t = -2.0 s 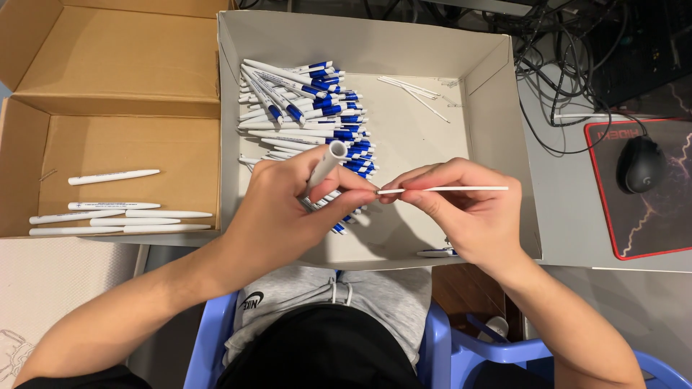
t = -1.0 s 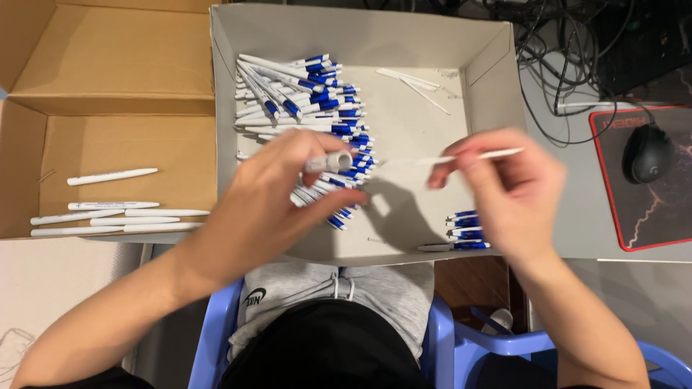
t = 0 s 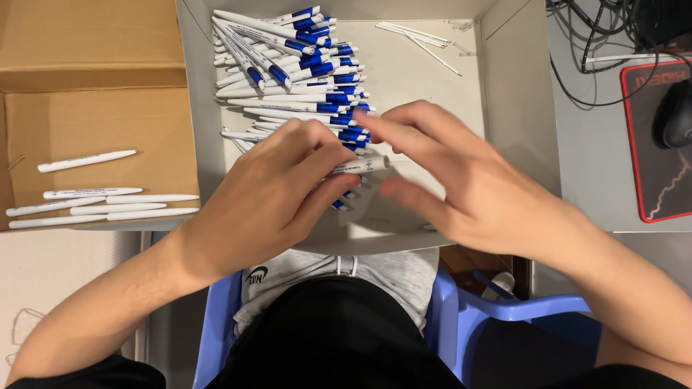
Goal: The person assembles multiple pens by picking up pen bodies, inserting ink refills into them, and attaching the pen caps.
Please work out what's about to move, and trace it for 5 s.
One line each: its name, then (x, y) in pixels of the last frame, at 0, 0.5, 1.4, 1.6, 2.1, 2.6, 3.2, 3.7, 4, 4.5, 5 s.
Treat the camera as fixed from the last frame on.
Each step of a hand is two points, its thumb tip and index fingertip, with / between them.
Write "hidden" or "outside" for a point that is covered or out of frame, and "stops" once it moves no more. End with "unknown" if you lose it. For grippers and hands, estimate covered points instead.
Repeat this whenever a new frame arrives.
white pen barrel: (344, 168) (296, 150) (186, 183) (162, 180) (205, 173) (286, 190) (298, 160) (302, 159) (304, 161) (312, 158) (301, 133)
blue pen cap with white clip: hidden hidden hidden hidden (311, 200) (400, 184) (380, 165) (382, 169) (382, 167) (384, 162) (419, 140)
left hand: (350, 181)/(350, 163) (291, 164)/(311, 141) (223, 192)/(206, 187) (216, 193)/(187, 185) (254, 176)/(219, 169) (318, 187)/(322, 170) (341, 159)/(310, 163) (353, 163)/(305, 171) (352, 162)/(299, 179) (355, 171)/(298, 191) (339, 158)/(298, 154)
right hand: (388, 189)/(363, 114) (477, 199)/(472, 195) (306, 233)/(318, 232) (271, 231)/(287, 240) (292, 205)/(291, 202) (364, 191)/(341, 173) (371, 177)/(372, 155) (374, 181)/(377, 157) (374, 178)/(378, 163) (375, 172)/(377, 164) (398, 143)/(390, 133)

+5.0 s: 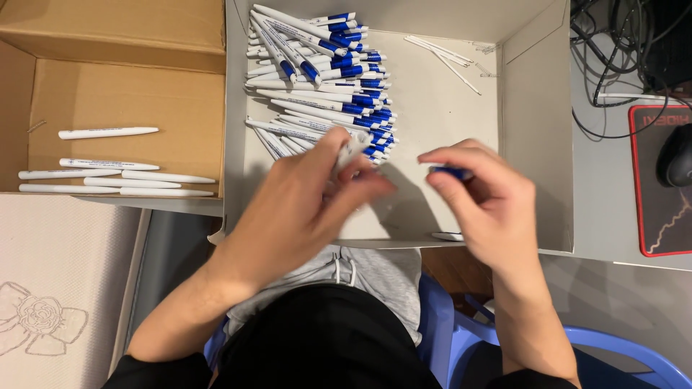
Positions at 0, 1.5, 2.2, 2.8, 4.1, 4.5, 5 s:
white pen barrel: (347, 155) (354, 174) (354, 173) (354, 181) (352, 188) (354, 186) (352, 193)
blue pen cap with white clip: (449, 171) (415, 181) (414, 181) (412, 187) (409, 195) (414, 190) (408, 197)
left hand: (380, 182)/(342, 174) (363, 176)/(362, 170) (362, 177)/(361, 172) (363, 186)/(366, 175) (350, 183)/(344, 200) (363, 188)/(353, 189) (361, 197)/(378, 184)
right hand: (429, 171)/(422, 161) (410, 189)/(406, 173) (408, 189)/(404, 174) (405, 192)/(401, 180) (403, 192)/(386, 189) (412, 196)/(401, 178) (407, 188)/(412, 213)

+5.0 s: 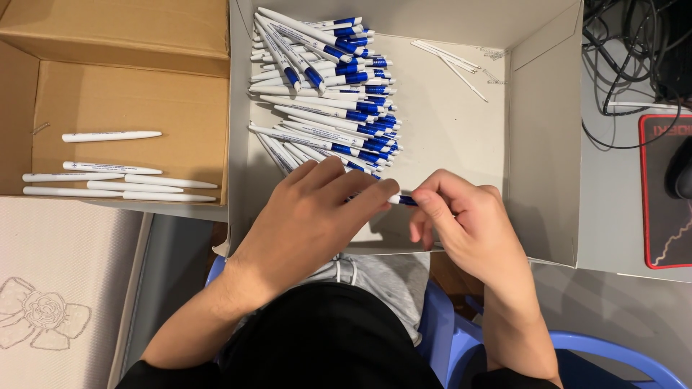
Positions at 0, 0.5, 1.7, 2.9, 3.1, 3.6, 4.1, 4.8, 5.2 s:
white pen barrel: (359, 196) (358, 188) (358, 191) (365, 191) (371, 184) (384, 186) (391, 184) (325, 110) (300, 81)
blue pen cap with white clip: (416, 201) (418, 190) (415, 194) (421, 198) (428, 182) (433, 181) (438, 189) (372, 132) (340, 104)
left hand: (368, 200)/(386, 187) (383, 196)/(378, 180) (370, 192)/(378, 187) (386, 204)/(385, 183) (369, 195)/(387, 175) (363, 184)/(380, 175) (364, 177)/(394, 173) (315, 131)/(299, 137) (306, 139)/(315, 113)
right hand: (415, 192)/(420, 217) (413, 197)/(409, 186) (412, 202)/(409, 188) (418, 194)/(413, 212) (417, 196)/(414, 180) (433, 186)/(425, 196) (441, 185)/(474, 230) (472, 202)/(468, 216) (488, 143)/(496, 155)

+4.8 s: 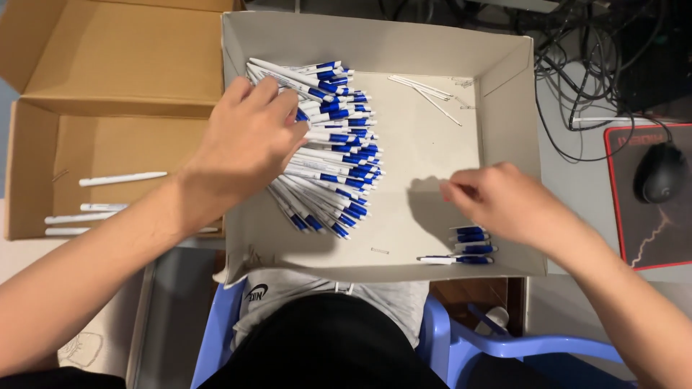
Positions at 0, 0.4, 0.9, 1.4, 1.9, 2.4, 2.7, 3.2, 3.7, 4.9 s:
white pen barrel: (301, 101) (278, 76) stops
blue pen cap with white clip: (346, 121) (314, 94) stops
white ink refill: (438, 107) (438, 107) (421, 106) (346, 178) (289, 193) (294, 204) (307, 209) (314, 211) (322, 208) (317, 193)
small metal spring: (379, 251) (379, 251) (379, 251) (379, 251) (385, 241) (389, 234) (390, 224) (382, 229) (373, 225) (375, 217)
left hand: (300, 128)/(285, 135) (291, 136)/(298, 111) (218, 154)/(205, 136) (344, 213)/(350, 208) (296, 212)/(294, 211) (297, 223)/(291, 228) (307, 226)/(301, 228) (317, 229)/(305, 236) (326, 230)/(331, 226) (338, 218)/(331, 217)
right hand: (453, 190)/(452, 204) (468, 135)/(477, 146) (466, 139)/(471, 140) (399, 227)/(399, 226) (388, 265)/(376, 245) (398, 246)/(399, 243) (396, 231)/(400, 227) (386, 236)/(390, 232) (376, 228)/(372, 223) (357, 231)/(341, 210)

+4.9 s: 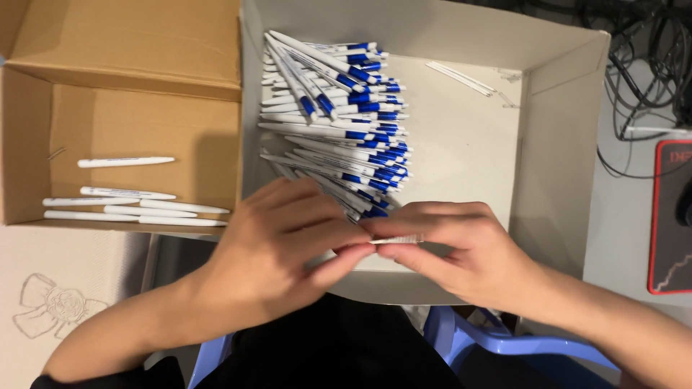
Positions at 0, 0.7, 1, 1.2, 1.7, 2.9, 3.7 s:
white ink refill: (368, 243) (448, 195) (452, 196) (455, 198) (462, 207) hidden hidden
small metal spring: (411, 239) (446, 182) (433, 189) (432, 196) (429, 207) hidden hidden
white pen barrel: (126, 162) (126, 162) (118, 152) (90, 108) (339, 207) (370, 223) (359, 205)
left hand: (371, 241)/(363, 239) (145, 161)/(141, 145) (148, 145)/(149, 143) (115, 119)/(80, 107) (292, 226)/(283, 212) (337, 236)/(359, 214) (334, 223)/(341, 204)
right hand: (388, 252)/(370, 226) (442, 203)/(425, 206) (446, 199)/(419, 196) (446, 201)/(425, 198) (447, 203)/(424, 199) (433, 223)/(415, 194) (500, 227)/(490, 213)

